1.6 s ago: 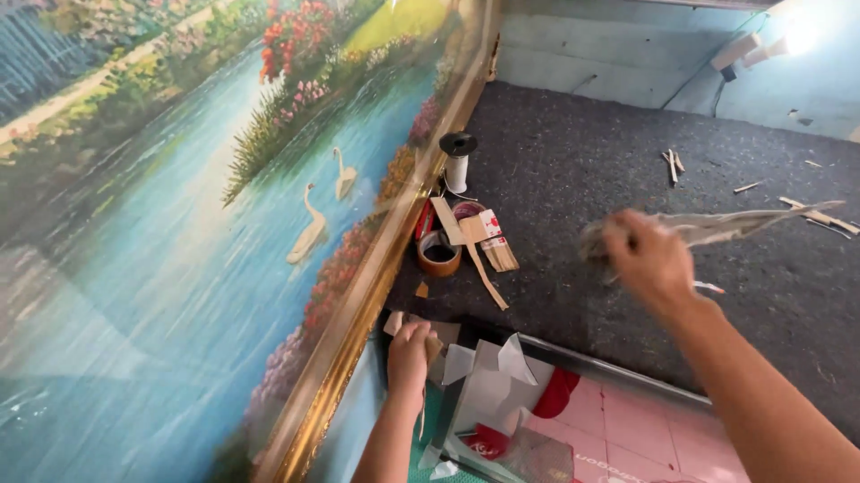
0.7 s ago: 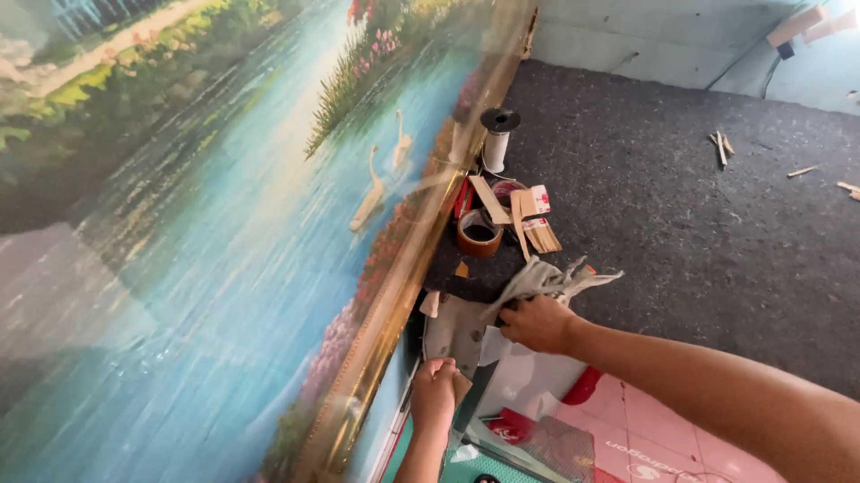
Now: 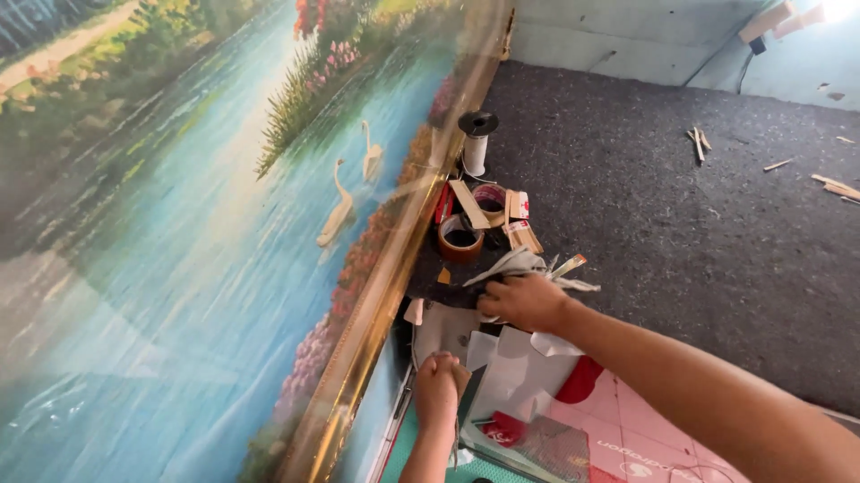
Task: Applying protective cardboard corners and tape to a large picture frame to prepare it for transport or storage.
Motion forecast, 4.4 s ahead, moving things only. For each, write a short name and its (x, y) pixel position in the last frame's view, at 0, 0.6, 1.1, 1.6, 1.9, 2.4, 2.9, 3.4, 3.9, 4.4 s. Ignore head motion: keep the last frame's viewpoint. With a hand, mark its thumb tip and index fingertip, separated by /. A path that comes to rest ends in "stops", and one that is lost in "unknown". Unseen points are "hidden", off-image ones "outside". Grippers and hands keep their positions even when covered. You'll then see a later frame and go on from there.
cardboard piece with red-and-white printed tape: (461, 380) (471, 320) (464, 355) (470, 363) (482, 366) (484, 362) (485, 377) (486, 379) (494, 376) (495, 372)
large black-edged glazed picture frame: (625, 429) (625, 429) (664, 428) (666, 450) (664, 465) (657, 461) (653, 464) (653, 470) (665, 477) (664, 476)
grey rag: (524, 270) (624, 205) stops
orange and silver utility knife: (566, 267) (653, 327) (660, 402) (653, 429) (644, 404) (606, 393) (572, 382) (539, 373) (535, 372) hidden
left hand: (450, 363)/(457, 366) (456, 333)/(454, 318) (453, 370)/(453, 361) (471, 375)/(451, 368) (483, 375)/(465, 371) (483, 377)/(447, 330) (462, 382)/(444, 389) (472, 411)/(461, 397) (482, 376)/(472, 338) (484, 376)/(489, 353)
right hand: (506, 310)/(488, 304) (595, 241)/(592, 238) (580, 352)/(568, 317) (551, 366)/(560, 342) (511, 387)/(545, 368) (501, 372)/(529, 368) (510, 383)/(522, 365) (505, 385)/(518, 374) (514, 380)/(535, 379) (507, 372)/(535, 376)

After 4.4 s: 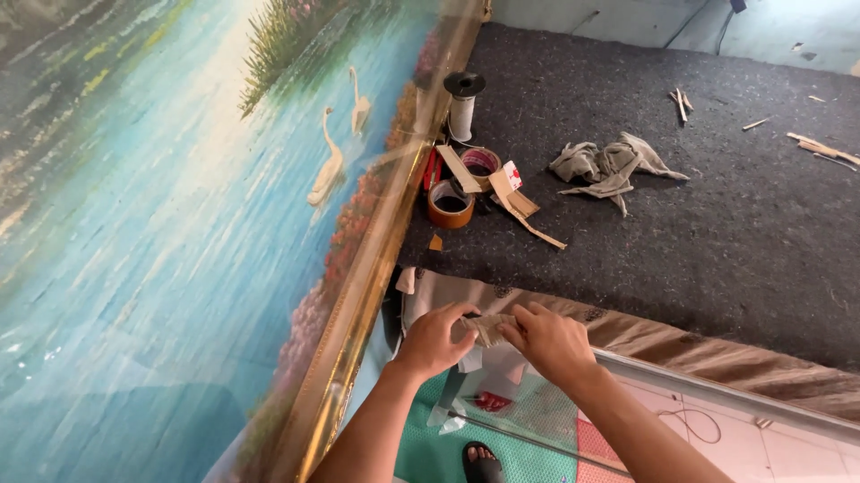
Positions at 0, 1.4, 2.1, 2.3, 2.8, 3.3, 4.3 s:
cardboard piece with red-and-white printed tape: (486, 329) (475, 314) (493, 332) (502, 342) (489, 356) (484, 366) (483, 437)
large black-edged glazed picture frame: (652, 416) (649, 396) (663, 408) (663, 416) (680, 430) (684, 439) outside
orange and silver utility knife: hidden hidden hidden (608, 378) (525, 341) (517, 360) (528, 404)
left hand: (476, 332)/(480, 311) (483, 324)/(474, 315) (485, 338)/(493, 325) (484, 346)/(493, 331) (478, 362)/(487, 346) (490, 368)/(487, 358) (466, 443)/(473, 427)
right hand: (498, 328)/(527, 331) (514, 344)/(488, 311) (502, 343)/(508, 314) (557, 331)/(550, 309) (503, 360)/(511, 346) (501, 371)/(504, 360) (515, 416)/(530, 427)

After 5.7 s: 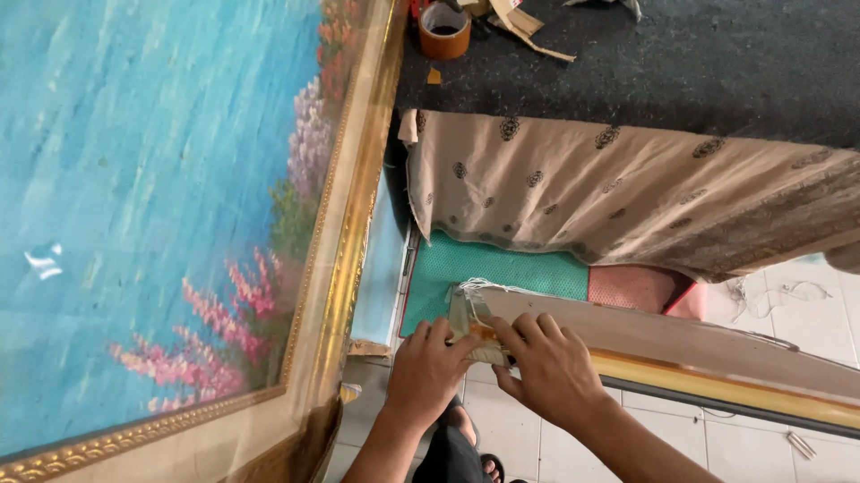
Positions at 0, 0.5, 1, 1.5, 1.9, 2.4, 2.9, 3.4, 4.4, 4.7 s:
cardboard piece with red-and-white printed tape: (488, 354) (483, 366) (482, 363) (485, 361) (483, 354) (471, 346) (470, 342) (461, 338) (466, 323) (462, 326)
large black-edged glazed picture frame: (665, 365) (639, 379) (633, 382) (641, 382) (636, 372) (623, 364) (630, 361) (604, 356) (607, 340) (609, 346)
left hand: (473, 352)/(478, 331) (467, 367)/(476, 342) (466, 365)/(475, 342) (468, 365)/(477, 336) (473, 363)/(474, 340) (475, 359)/(466, 328) (474, 354)/(451, 328) (471, 348)/(448, 324) (476, 332)/(461, 317) (475, 338)/(461, 296)
right hand: (494, 361)/(494, 317) (491, 378)/(492, 335) (490, 374)/(493, 342) (494, 369)/(499, 342) (501, 354)/(510, 327) (494, 354)/(492, 329) (493, 336)/(493, 331) (480, 349)/(462, 301) (478, 336)/(473, 299) (479, 336)/(472, 301)

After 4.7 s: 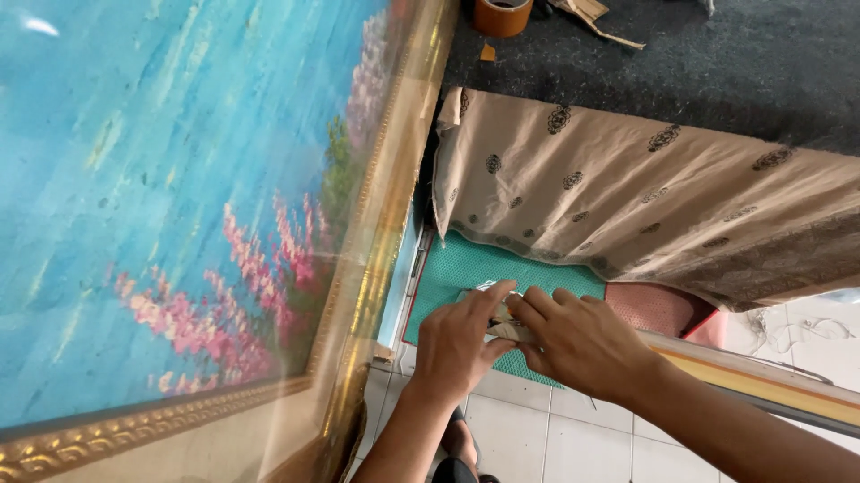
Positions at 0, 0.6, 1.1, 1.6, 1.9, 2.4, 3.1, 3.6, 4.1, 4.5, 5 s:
cardboard piece with red-and-white printed tape: (505, 330) (510, 322) (514, 323) (509, 321) (508, 316) (510, 319) (520, 302) (518, 251) (521, 258) (522, 252) (533, 251)
large black-edged glazed picture frame: (692, 365) (687, 358) (701, 358) (703, 359) (697, 358) (697, 356) (729, 355) (699, 310) (686, 311) (681, 303) (736, 285)
orange and silver utility knife: hidden hidden (595, 385) (595, 386) (594, 382) (592, 375) (590, 366) (600, 326) (596, 334) (592, 326) (600, 307)
left hand: (518, 345)/(509, 294) (517, 338)/(518, 283) (522, 339)/(514, 284) (522, 338)/(502, 295) (520, 333)/(512, 279) (518, 334)/(522, 281) (523, 320)/(520, 268) (493, 255)/(487, 250) (501, 232)/(506, 242) (504, 221)/(500, 225) (484, 242)/(518, 247)
right hand: (525, 343)/(519, 302) (523, 337)/(519, 293) (522, 345)/(519, 298) (523, 324)/(542, 305) (530, 333)/(530, 292) (525, 330)/(527, 292) (532, 319)/(544, 281) (549, 270)/(549, 248) (547, 273)/(548, 248) (545, 263)/(547, 238) (569, 255)/(557, 236)

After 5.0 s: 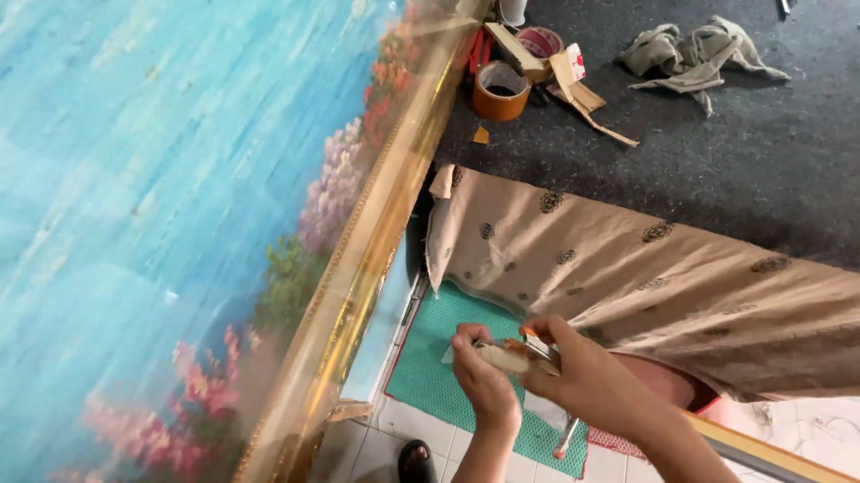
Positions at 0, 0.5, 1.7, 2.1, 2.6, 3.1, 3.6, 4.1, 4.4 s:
cardboard piece with red-and-white printed tape: (503, 357) (508, 394) (488, 426) (489, 440) (490, 467) outside outside outside outside
large black-edged glazed picture frame: (712, 436) (616, 425) (610, 410) (609, 424) (578, 464) (536, 450) (513, 480) (529, 421) (531, 418)
orange and silver utility knife: (566, 435) (630, 406) hidden hidden (547, 415) hidden hidden hidden hidden
left hand: (454, 339)/(489, 348) (450, 368)/(489, 371) (435, 404)/(479, 389) (430, 413)/(473, 406) (429, 436)/(451, 420) (401, 472)/(399, 426) (425, 447)/(420, 426) (400, 482)/(440, 421) (403, 471)/(441, 429)
right hand: (538, 370)/(529, 344) (565, 333)/(577, 351) (510, 427)/(486, 386) (501, 469)/(478, 405) (505, 402)/(502, 408) (449, 414)/(478, 411) (462, 447)/(429, 437) (465, 449)/(433, 439) (459, 454)/(434, 446)

